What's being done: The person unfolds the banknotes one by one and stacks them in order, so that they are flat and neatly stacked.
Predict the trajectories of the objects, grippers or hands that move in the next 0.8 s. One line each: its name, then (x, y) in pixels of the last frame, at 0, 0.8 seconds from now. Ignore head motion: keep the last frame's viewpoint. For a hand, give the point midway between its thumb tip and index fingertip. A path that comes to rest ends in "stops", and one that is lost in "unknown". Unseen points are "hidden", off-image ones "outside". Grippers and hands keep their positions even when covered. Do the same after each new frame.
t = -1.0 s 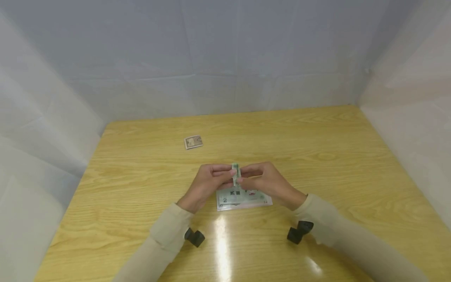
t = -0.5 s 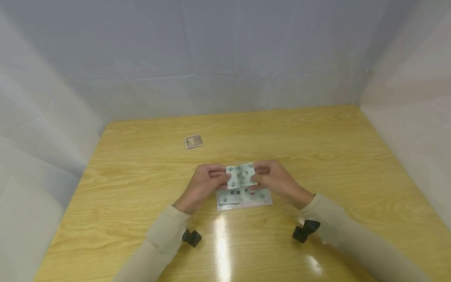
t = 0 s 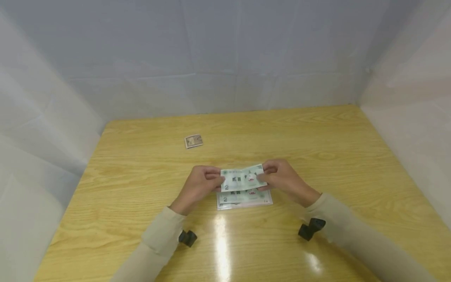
right hand: (251, 176) (256, 184)

